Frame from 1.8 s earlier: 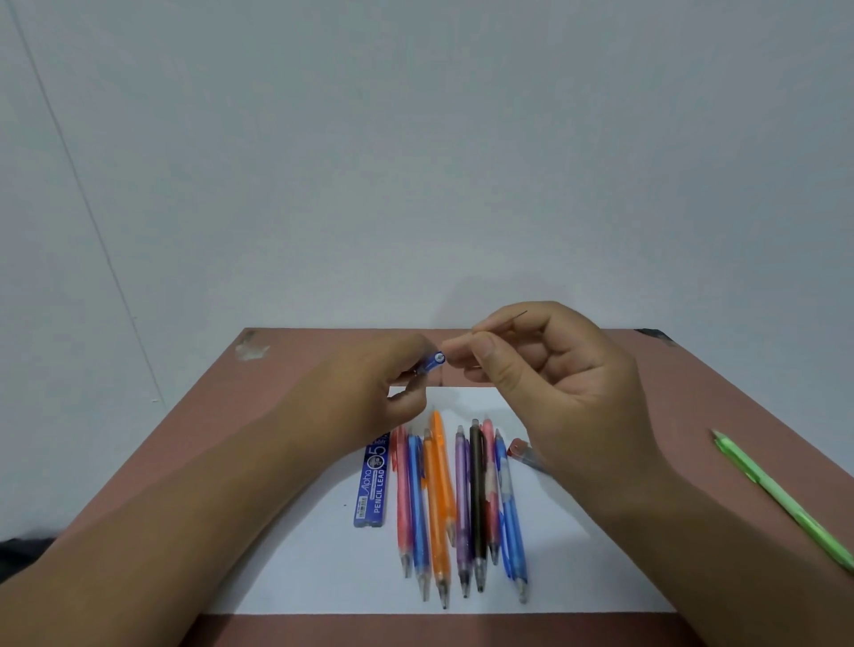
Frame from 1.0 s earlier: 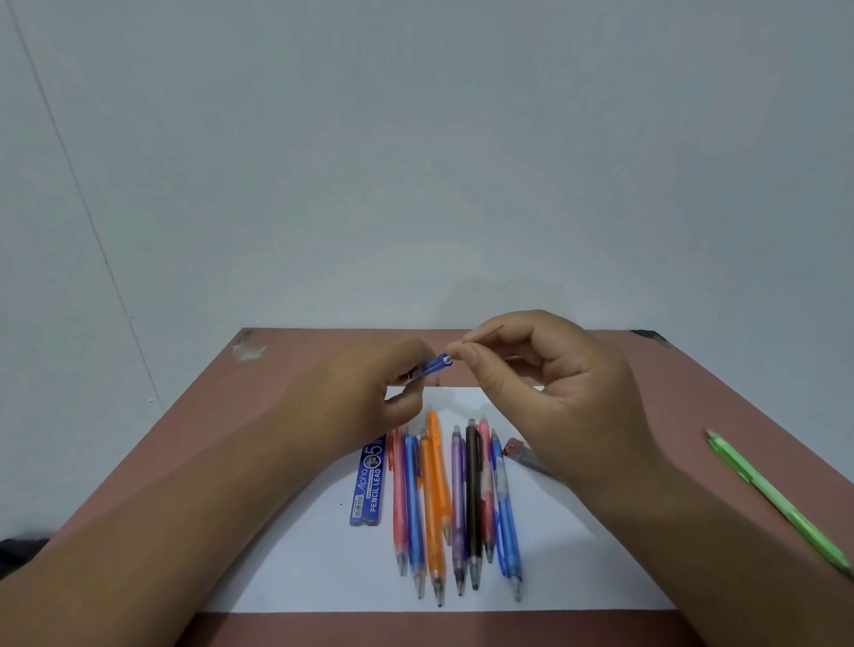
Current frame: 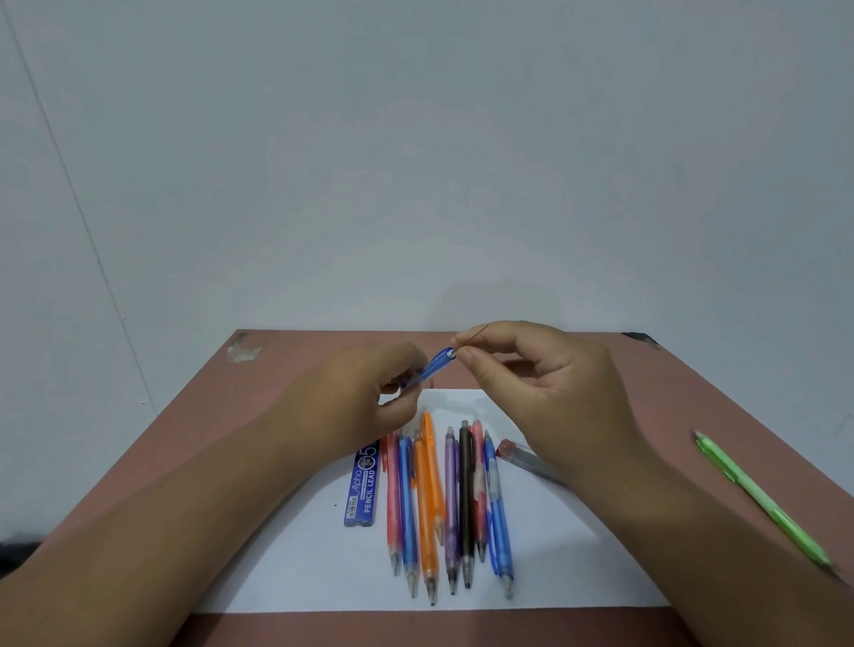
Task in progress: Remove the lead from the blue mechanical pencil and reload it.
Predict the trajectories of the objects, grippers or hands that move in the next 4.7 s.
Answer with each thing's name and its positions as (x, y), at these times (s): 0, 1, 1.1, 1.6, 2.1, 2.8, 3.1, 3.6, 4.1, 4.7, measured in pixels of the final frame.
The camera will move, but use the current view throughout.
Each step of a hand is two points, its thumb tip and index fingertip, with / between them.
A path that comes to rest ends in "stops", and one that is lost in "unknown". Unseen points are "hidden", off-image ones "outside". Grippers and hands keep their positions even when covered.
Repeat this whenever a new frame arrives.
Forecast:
small white pencil eraser: hidden (524, 421) (524, 421) (526, 418) (505, 345) (487, 351) (488, 369) (482, 363) (483, 364) hidden
small clear pencil cap: hidden (509, 409) (509, 409) (509, 409) (509, 409) (509, 409) (509, 409) (509, 409) (500, 358) (491, 364)
left hand: (420, 391)/(425, 380) (420, 378)/(415, 360) (418, 379)/(419, 365) (428, 385)/(420, 368) (428, 387)/(419, 371) (423, 390)/(422, 372) (418, 388)/(415, 373) (412, 384)/(409, 369) (413, 388)/(407, 373) (418, 392)/(414, 377)
right hand: (469, 353)/(458, 338) (537, 391)/(528, 395) (535, 400)/(527, 402) (535, 410)/(538, 425) (508, 349)/(509, 345) (497, 350)/(489, 350) (499, 365)/(486, 369) (506, 387)/(497, 383) (506, 361)/(500, 355) (492, 364)/(487, 357)

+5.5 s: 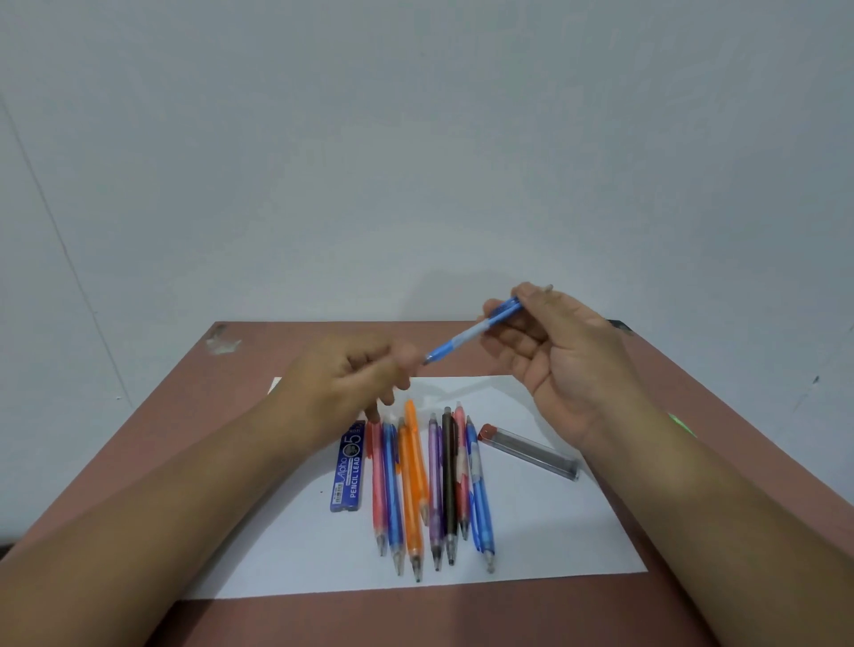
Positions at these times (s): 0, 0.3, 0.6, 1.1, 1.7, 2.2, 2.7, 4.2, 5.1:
blue mechanical pencil: (483, 326) (501, 304) (489, 301) (506, 327) (516, 332) (516, 331) (514, 336) (517, 331) (518, 329)
small clear pencil cap: (547, 289) (536, 242) (545, 258) (559, 283) (573, 296) (575, 294) (573, 300) (576, 295) (578, 293)
left hand: (420, 347)/(429, 368) (341, 283)/(428, 356) (337, 274)/(445, 365) (364, 287)/(464, 381) (366, 290)/(465, 383) stops
right hand: (521, 287)/(512, 295) (521, 246)/(502, 255) (517, 244)/(495, 255) (553, 277)/(535, 299) (563, 290)/(555, 311) (565, 288)/(552, 311) (562, 294)/(555, 314) (568, 286)/(556, 310) (572, 284)/(556, 309)

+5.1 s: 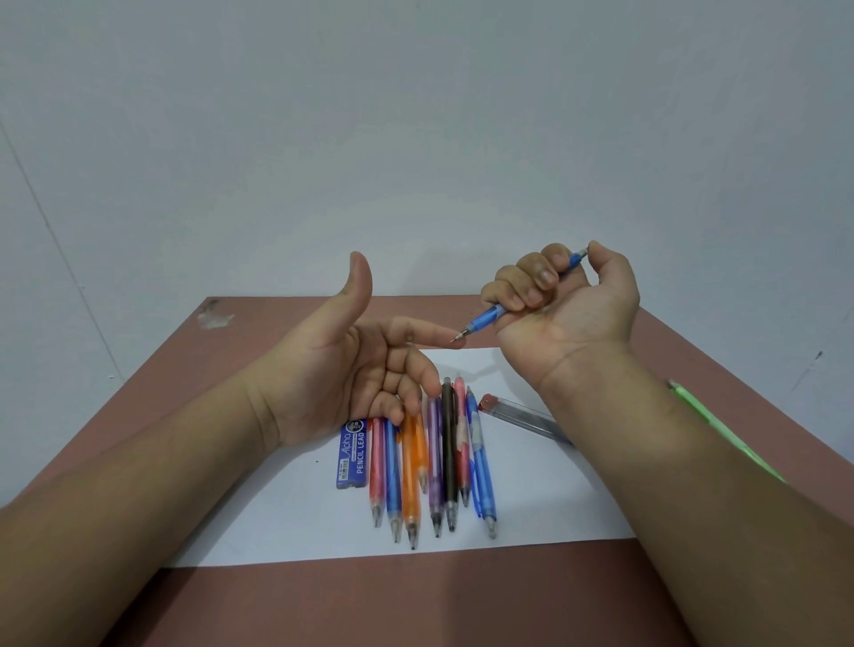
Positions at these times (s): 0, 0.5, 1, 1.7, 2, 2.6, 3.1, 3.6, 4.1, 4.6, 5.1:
blue mechanical pencil: (520, 295) (522, 295) (521, 297) (524, 295) (525, 296) (528, 306) (525, 318) (515, 311) (517, 305) (513, 305) (506, 307)
left hand: (363, 255)/(464, 349) (363, 253)/(464, 350) (363, 255)/(464, 349) (368, 258)/(464, 349) (368, 258)/(465, 349) (366, 256)/(457, 349) (368, 260)/(453, 352) (378, 265)/(455, 358) (432, 366)/(457, 360) (435, 359)/(457, 362) (440, 352)/(458, 361)
right hand: (577, 247)/(560, 272) (574, 249)/(564, 273) (572, 251)/(564, 272) (577, 251)/(567, 272) (574, 254)/(567, 273) (575, 268)/(567, 285) (570, 276)/(561, 291) (564, 265)/(556, 284) (564, 262)/(559, 279) (563, 262)/(555, 280) (554, 263)/(550, 280)

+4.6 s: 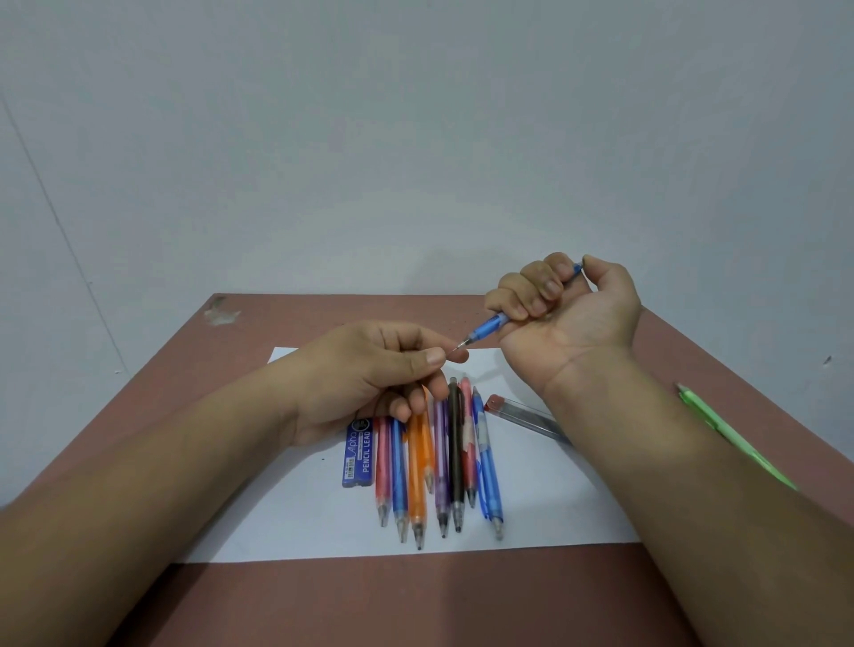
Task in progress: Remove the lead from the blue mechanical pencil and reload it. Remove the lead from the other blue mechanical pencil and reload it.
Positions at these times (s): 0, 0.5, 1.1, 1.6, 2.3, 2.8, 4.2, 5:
blue mechanical pencil: (520, 306) (513, 306) (511, 304) (492, 297) (614, 320) outside hidden (774, 409)
blue mechanical pencil: (487, 462) (487, 462) (487, 462) (487, 462) (487, 462) (487, 462) (487, 462) (469, 444)
small clear pencil cap: hidden hidden (573, 264) (511, 249) (532, 262) (716, 320) hidden hidden
left hand: (442, 359)/(464, 361) (447, 352)/(465, 361) (442, 348)/(462, 357) (446, 346)/(458, 359) (478, 353)/(485, 373) (680, 447)/(663, 409) (495, 393)/(480, 365) (406, 369)/(408, 381)
right hand: (572, 262)/(564, 281) (562, 263)/(559, 280) (564, 256)/(550, 281) (485, 257)/(475, 262) (532, 289)/(527, 276) (723, 349)/(720, 362) (588, 375)/(561, 377) (469, 420)/(458, 406)

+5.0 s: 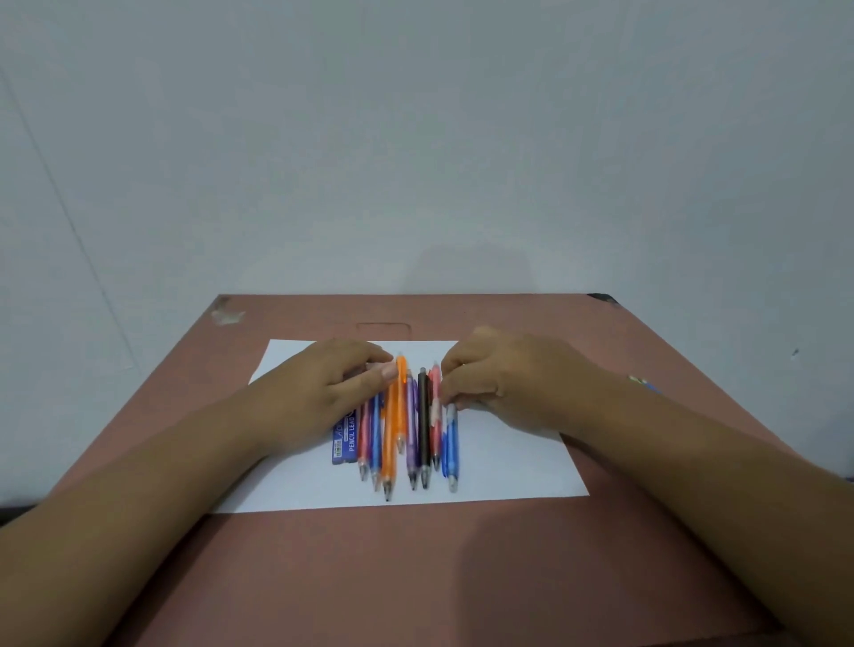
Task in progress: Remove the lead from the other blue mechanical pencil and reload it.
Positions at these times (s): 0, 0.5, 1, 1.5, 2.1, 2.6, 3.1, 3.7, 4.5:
blue mechanical pencil: (451, 430) (412, 331) (360, 303) (372, 312) (366, 327) (368, 337) stops
small clear pencil cap: hidden (371, 325) (360, 254) (430, 282) (465, 341) (464, 361) stops
small white pencil eraser: hidden hidden hidden hidden (423, 305) (426, 315) (436, 328) (466, 322) (470, 369)
left hand: (396, 364)/(398, 375) (384, 346)/(401, 329) (371, 309)/(383, 316) (383, 322)/(389, 319) (374, 339)/(374, 329) (378, 348)/(379, 332) stops
right hand: (452, 409)/(442, 397) (438, 331)/(432, 345) (392, 337)/(387, 345) (444, 291)/(437, 272) (469, 333)/(466, 342) (466, 355)/(465, 358) (440, 328)/(436, 327) (472, 318)/(472, 322) (448, 328)/(443, 312)

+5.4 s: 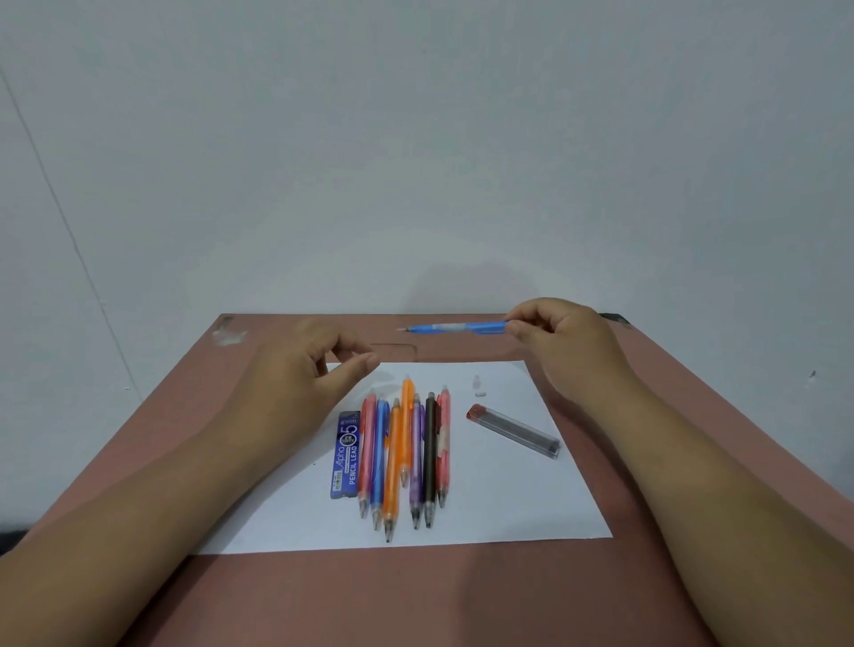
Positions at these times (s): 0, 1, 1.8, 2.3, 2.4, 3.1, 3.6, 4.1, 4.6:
blue mechanical pencil: (456, 327) (452, 366) (428, 372) stops
clear lead case with red cap: (514, 431) (514, 431) (502, 422) (447, 399) (446, 398) (441, 361) (485, 312) (471, 324) (428, 349)
left hand: (375, 360)/(371, 357) (380, 369)/(372, 373) (399, 391)/(399, 371) (405, 379)/(420, 361) (404, 374)/(422, 361) (385, 350)/(409, 344) (374, 337)/(402, 331) (372, 328)/(420, 352) (369, 329)/(417, 358)
right hand: (512, 323)/(505, 326) (502, 350)/(495, 356) (479, 421)/(484, 410) (428, 404)/(433, 384) (427, 405)/(430, 384) (437, 379)/(417, 348) (481, 328)/(475, 293) (488, 332)/(449, 307) (455, 344)/(413, 308)

